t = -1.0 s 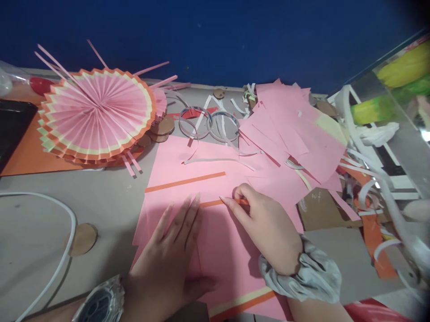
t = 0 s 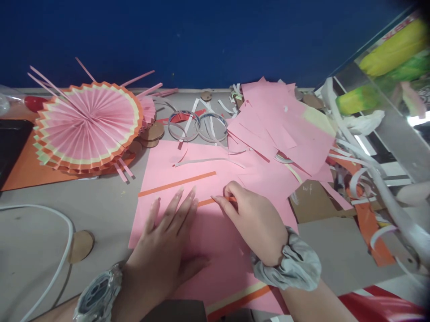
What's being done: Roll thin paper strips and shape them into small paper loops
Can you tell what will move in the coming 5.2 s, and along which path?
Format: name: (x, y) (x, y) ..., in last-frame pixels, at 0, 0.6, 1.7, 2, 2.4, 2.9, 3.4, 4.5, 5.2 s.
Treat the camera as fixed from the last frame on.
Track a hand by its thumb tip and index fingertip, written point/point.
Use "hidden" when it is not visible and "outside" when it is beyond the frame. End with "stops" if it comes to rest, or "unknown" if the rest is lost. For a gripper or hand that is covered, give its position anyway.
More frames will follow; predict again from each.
orange paper strip: (204, 202) (204, 202) (197, 205) (195, 207) (195, 206) (198, 207) (196, 206) (198, 213) (199, 215)
pink sheet with yellow and orange trim: (215, 249) (215, 249) (215, 249) (215, 249) (215, 249) (215, 249) (215, 249) (211, 257) (212, 261)
left hand: (219, 253)/(209, 200) (220, 245)/(215, 196) (202, 246)/(206, 204) (194, 247)/(198, 207) (194, 247)/(197, 206) (205, 246)/(205, 202) (194, 235)/(195, 208) (202, 266)/(209, 213) (207, 270)/(209, 221)

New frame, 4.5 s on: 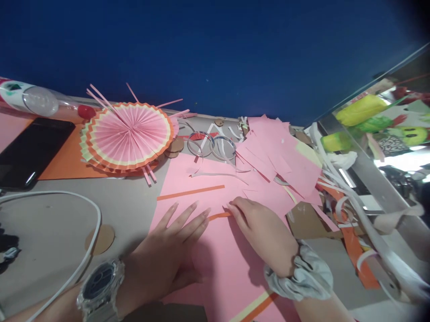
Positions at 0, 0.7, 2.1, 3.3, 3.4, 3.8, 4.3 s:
orange paper strip: (212, 217) (212, 219) (214, 218) (215, 217) (217, 215) (221, 211) (224, 211)
pink sheet with orange edge: (169, 227) (170, 227) hidden (171, 226) (171, 227) (172, 225) (174, 220)
right hand: (243, 202)/(246, 211) (238, 206)/(245, 213) (240, 203)/(245, 209) (240, 204)/(241, 209) (240, 204)/(241, 209) (243, 205)/(245, 210) (251, 203)/(256, 210)

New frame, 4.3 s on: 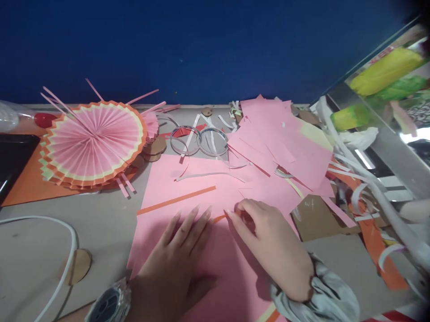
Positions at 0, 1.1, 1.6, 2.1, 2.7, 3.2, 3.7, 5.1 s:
orange paper strip: (214, 220) (210, 223) (211, 215) (209, 217) (210, 216) (213, 213) stops
pink sheet with orange edge: (155, 240) (150, 249) (144, 253) (143, 253) (144, 252) stops
left hand: (228, 273)/(225, 219) (225, 280)/(217, 227) (231, 289)/(221, 217) (230, 287)/(220, 215) (230, 284)/(221, 215) (235, 275)/(227, 209) (233, 275)/(225, 212) (226, 274)/(222, 216)
right hand: (244, 209)/(251, 216) (243, 212)/(241, 213) (238, 210)/(238, 212) (233, 204)/(237, 210) (234, 203)/(237, 209) (234, 205)/(237, 208) (247, 197)/(246, 200) (239, 201)/(239, 203)

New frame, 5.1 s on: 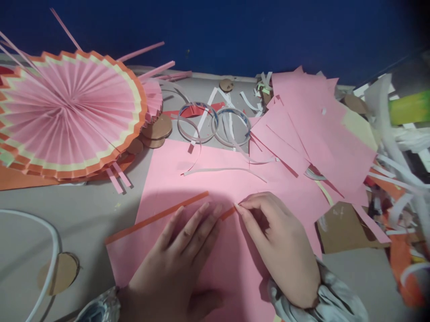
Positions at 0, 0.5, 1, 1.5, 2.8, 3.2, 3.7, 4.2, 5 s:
orange paper strip: (223, 216) (220, 216) (220, 219) (213, 222) (203, 227) stops
pink sheet with yellow and orange trim: (227, 279) (227, 284) (233, 294) (231, 302) (235, 318) stops
pink sheet with orange edge: (137, 260) (136, 261) (136, 263) (135, 264) (135, 272) stops
left hand: (236, 289)/(233, 221) (236, 292)/(233, 221) (236, 294)/(233, 221) (238, 299)/(226, 225) (240, 321)/(266, 285) outside/(265, 280) outside/(267, 284) outside/(262, 284) outside/(267, 287)
right hand: (255, 205)/(255, 208) (255, 203)/(256, 208) (257, 200)/(260, 189) (262, 195)/(260, 184) (233, 264)/(216, 221) (238, 254)/(222, 213) (235, 260)/(220, 220) (232, 261)/(221, 221) (226, 262)/(219, 220)

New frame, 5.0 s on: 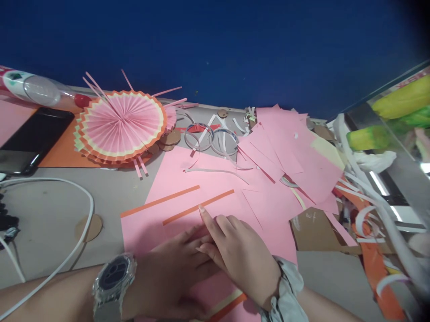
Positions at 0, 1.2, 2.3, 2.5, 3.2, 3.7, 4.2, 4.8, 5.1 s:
pale yellow paper strip: (217, 170) (217, 170) (217, 170) (220, 173) (211, 197) (184, 197) (175, 196) (179, 200) (205, 188)
white paper strip: hidden hidden hidden hidden (220, 180) (210, 190) (219, 179) (230, 165) (230, 165)
left hand: (221, 312)/(244, 259) (222, 312)/(243, 257) (212, 247)/(228, 217) (212, 248)/(226, 209) (211, 223)/(221, 205) (199, 186)/(209, 191) (189, 180)/(209, 187) (186, 184)/(211, 195) (183, 184)/(206, 196)
right hand: (214, 240)/(211, 206) (247, 211)/(244, 187) (239, 195)/(232, 177) (254, 183)/(258, 163) (253, 198)/(249, 197) (245, 209)/(233, 206) (259, 180)/(267, 160) (238, 201)/(234, 203) (257, 193)/(251, 196)

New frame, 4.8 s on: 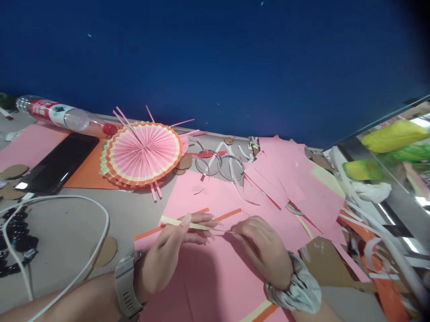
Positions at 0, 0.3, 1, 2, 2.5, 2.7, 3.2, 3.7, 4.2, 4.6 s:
pale yellow paper strip: (193, 225) (217, 213) (233, 237) (221, 238) (222, 241) (220, 241) (220, 247) (221, 239) (223, 208) (219, 201)
left hand: (203, 211)/(226, 223) (200, 211)/(221, 223) (224, 232)/(226, 245) (221, 230)/(226, 220) (222, 235)/(234, 230) (223, 236)/(234, 226) (231, 250)/(231, 254) (222, 235)/(225, 244) (218, 227)/(224, 235) (218, 227)/(225, 234)
right hand: (250, 229)/(246, 232) (268, 222)/(263, 225) (286, 225)/(280, 235) (252, 238)/(240, 225) (242, 240)/(238, 229) (240, 239)/(238, 237) (243, 240)/(236, 236) (250, 248)/(240, 222) (231, 249)/(223, 224) (230, 246)/(222, 220)

